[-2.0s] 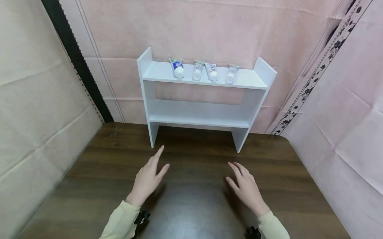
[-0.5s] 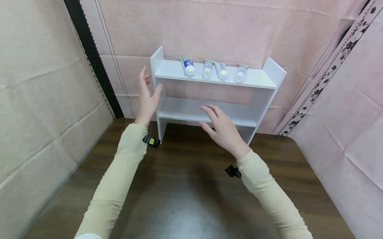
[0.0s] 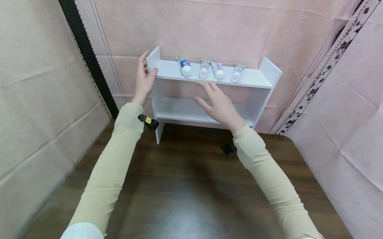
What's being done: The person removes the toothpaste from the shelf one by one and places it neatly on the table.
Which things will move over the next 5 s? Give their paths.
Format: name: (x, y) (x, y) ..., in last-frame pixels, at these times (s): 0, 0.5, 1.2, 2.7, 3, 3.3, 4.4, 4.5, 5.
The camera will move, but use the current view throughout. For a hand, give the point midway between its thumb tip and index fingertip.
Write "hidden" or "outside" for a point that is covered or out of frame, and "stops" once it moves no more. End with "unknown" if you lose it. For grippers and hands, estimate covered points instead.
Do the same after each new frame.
blue and green toothpaste tube: (184, 66) (184, 66) (184, 66) (184, 75) (184, 79) (184, 83) (184, 111) (185, 114) (181, 131)
right hand: (194, 91) (188, 77) (183, 71) (180, 82) (179, 89) (179, 94) (184, 120) (184, 123) (181, 138)

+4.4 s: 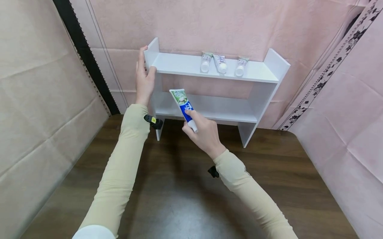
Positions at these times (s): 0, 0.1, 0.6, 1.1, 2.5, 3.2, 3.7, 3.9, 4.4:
blue and green toothpaste tube: (185, 108) (186, 112) (181, 130) (175, 154) (172, 156) (171, 159) stops
right hand: (184, 118) (185, 121) (181, 136) (176, 156) (165, 169) (181, 126) (206, 78) (208, 68) (197, 62)

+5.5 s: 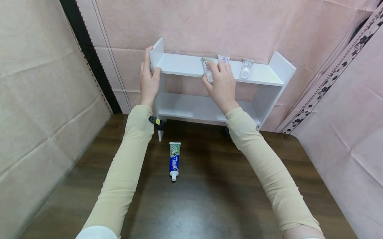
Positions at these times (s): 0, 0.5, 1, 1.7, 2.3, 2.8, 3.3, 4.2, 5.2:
white and green toothpaste tube: (208, 69) (208, 71) (210, 71) (211, 80) (207, 93) (204, 118) (201, 141) (201, 159) (201, 160)
right hand: (204, 69) (205, 73) (207, 75) (209, 88) (205, 105) (203, 123) (201, 147) (199, 166) (199, 166)

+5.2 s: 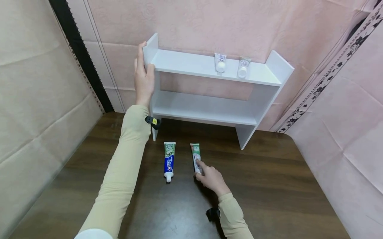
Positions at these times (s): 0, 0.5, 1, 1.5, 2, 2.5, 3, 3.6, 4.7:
white toothpaste tube with blue lettering: (220, 63) (220, 63) (220, 63) (220, 63) (220, 65) (222, 71) (225, 75) (228, 80) (232, 92)
right hand: (194, 167) (210, 154) (238, 109) (222, 72) (217, 70) (220, 72) (221, 76) (226, 82) (228, 97)

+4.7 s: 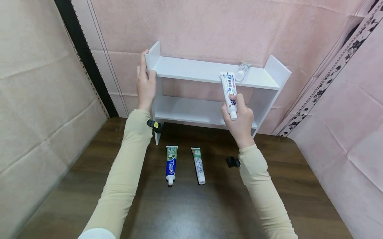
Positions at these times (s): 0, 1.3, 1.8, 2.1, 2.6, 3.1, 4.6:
white toothpaste tube with blue lettering: (230, 95) (229, 133) (225, 146) (222, 148) (221, 154) (218, 161) (217, 169)
right hand: (227, 100) (227, 139) (222, 151) (219, 154) (219, 157) (216, 162) (215, 175)

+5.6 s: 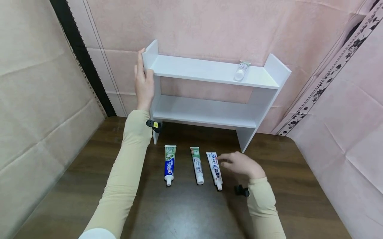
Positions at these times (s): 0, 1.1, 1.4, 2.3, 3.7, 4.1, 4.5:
white and green toothpaste tube: (242, 70) (242, 70) (242, 70) (243, 76) (248, 84) (250, 89) (250, 96)
right hand: (218, 162) (242, 72) (243, 76) (237, 77) (248, 87) (251, 93) (250, 103)

